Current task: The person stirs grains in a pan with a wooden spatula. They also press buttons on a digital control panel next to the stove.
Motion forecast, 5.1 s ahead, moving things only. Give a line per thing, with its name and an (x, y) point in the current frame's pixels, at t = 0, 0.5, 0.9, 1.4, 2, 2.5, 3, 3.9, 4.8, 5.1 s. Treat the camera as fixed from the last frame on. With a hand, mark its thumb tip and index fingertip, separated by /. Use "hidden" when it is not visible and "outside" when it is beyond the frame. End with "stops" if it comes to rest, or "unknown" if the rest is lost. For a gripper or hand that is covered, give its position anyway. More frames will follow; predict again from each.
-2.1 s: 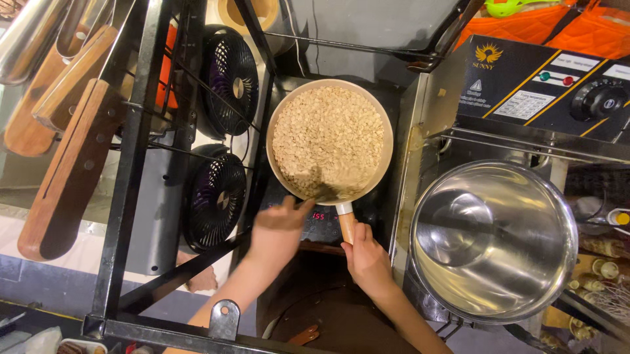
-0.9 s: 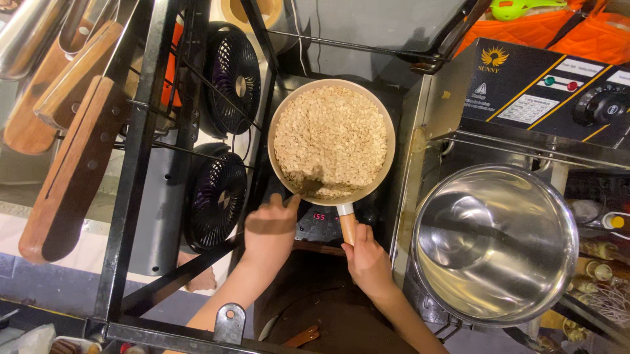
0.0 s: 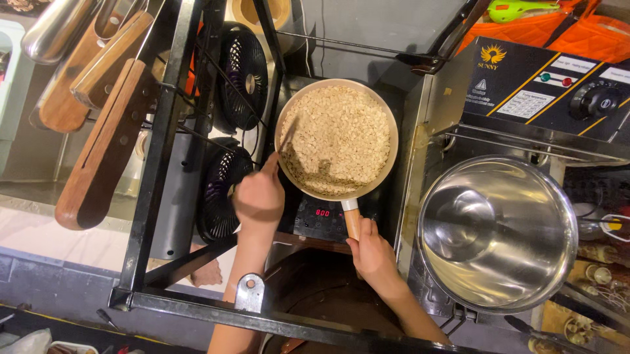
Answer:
wooden spatula: (283, 144) (354, 185) (301, 157) (324, 155) (297, 141) (320, 160) (341, 179) (329, 159) (324, 151) (318, 193)
left hand: (272, 171)/(275, 154) (335, 216)/(343, 190) (282, 187)/(289, 165) (308, 182)/(314, 162) (282, 172)/(286, 151) (314, 181)/(313, 163) (314, 207)/(327, 186) (308, 187)/(317, 168) (303, 171)/(309, 161) (294, 215)/(309, 200)
right hand: (349, 238)/(362, 223) (349, 239)/(361, 226) (349, 238)/(362, 224) (350, 238)/(362, 221) (350, 237)/(361, 221) (349, 237)/(361, 220) (349, 238)/(360, 221) (349, 236)/(361, 221) (350, 232)/(360, 219) (343, 139)/(358, 113)

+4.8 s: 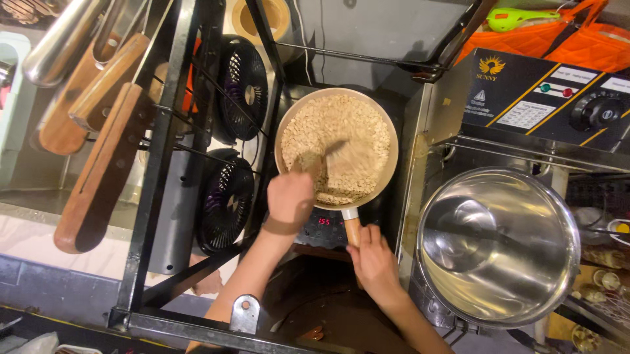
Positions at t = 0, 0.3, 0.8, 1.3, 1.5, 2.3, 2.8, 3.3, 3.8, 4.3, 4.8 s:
wooden spatula: (324, 159) (317, 204) (301, 158) (299, 203) (331, 195) (325, 160) (307, 175) (312, 191) (304, 171) (310, 172) (333, 196)
left hand: (303, 180)/(309, 170) (293, 227)/(308, 211) (288, 176)/(293, 166) (276, 228)/(290, 208) (316, 205)/(330, 190) (305, 187)/(314, 171) (290, 204)/(298, 185) (292, 219)/(303, 199) (285, 202)/(294, 180) (291, 201)/(301, 181) (307, 229)/(320, 202)
right hand: (350, 242)/(360, 229) (343, 148)/(357, 122) (350, 127)/(366, 101) (374, 132)/(394, 111) (364, 133)/(385, 110) (369, 180)/(375, 175) (365, 148)/(367, 146) (354, 149)/(353, 142) (349, 148)/(347, 144) (356, 154)/(358, 149) (360, 197)/(359, 188)

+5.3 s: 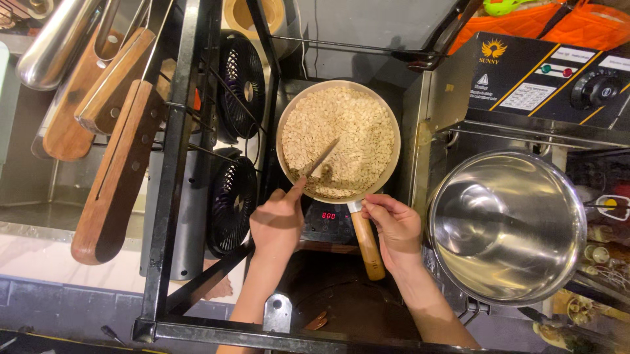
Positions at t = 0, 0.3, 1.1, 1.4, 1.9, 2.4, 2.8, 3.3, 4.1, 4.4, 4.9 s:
wooden spatula: (314, 166) (314, 163) (306, 159) (306, 162) (305, 167) (309, 168) (333, 188) (297, 141) (333, 200) (354, 192) (315, 178)
left hand: (296, 197)/(304, 177) (293, 199)/(303, 173) (292, 189)/(298, 167) (290, 192)/(295, 172) (291, 196)/(294, 178) (292, 201)/(299, 175) (313, 217)/(326, 195) (289, 172)/(291, 153) (318, 220)/(325, 205) (343, 216)/(350, 191) (293, 206)/(300, 183)
right hand: (372, 206)/(369, 198) (373, 207)/(371, 199) (368, 181)/(362, 172) (366, 180)/(362, 173) (359, 171)/(356, 164) (357, 159)/(357, 155) (367, 171)/(368, 158) (370, 194)/(369, 182) (354, 235)/(364, 213) stops

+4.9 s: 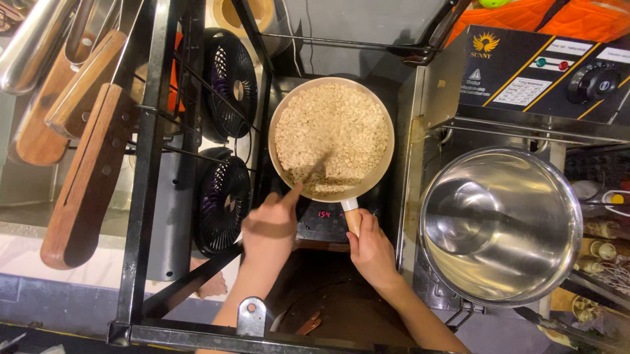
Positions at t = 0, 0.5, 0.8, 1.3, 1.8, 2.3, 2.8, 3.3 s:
wooden spatula: (308, 176) (357, 164) (320, 165) (327, 151) (341, 167) (295, 139) (319, 195) (307, 155)
left hand: (286, 205)/(294, 182) (342, 198)/(348, 170) (307, 190)/(311, 171) (310, 176)/(317, 165) (323, 195)/(333, 170) (283, 165)/(287, 147) (300, 217)/(312, 196) (295, 173)/(298, 159)
right hand: (350, 233)/(360, 211) (350, 235)/(360, 224) (347, 235)/(361, 226) (344, 235)/(358, 233) stops

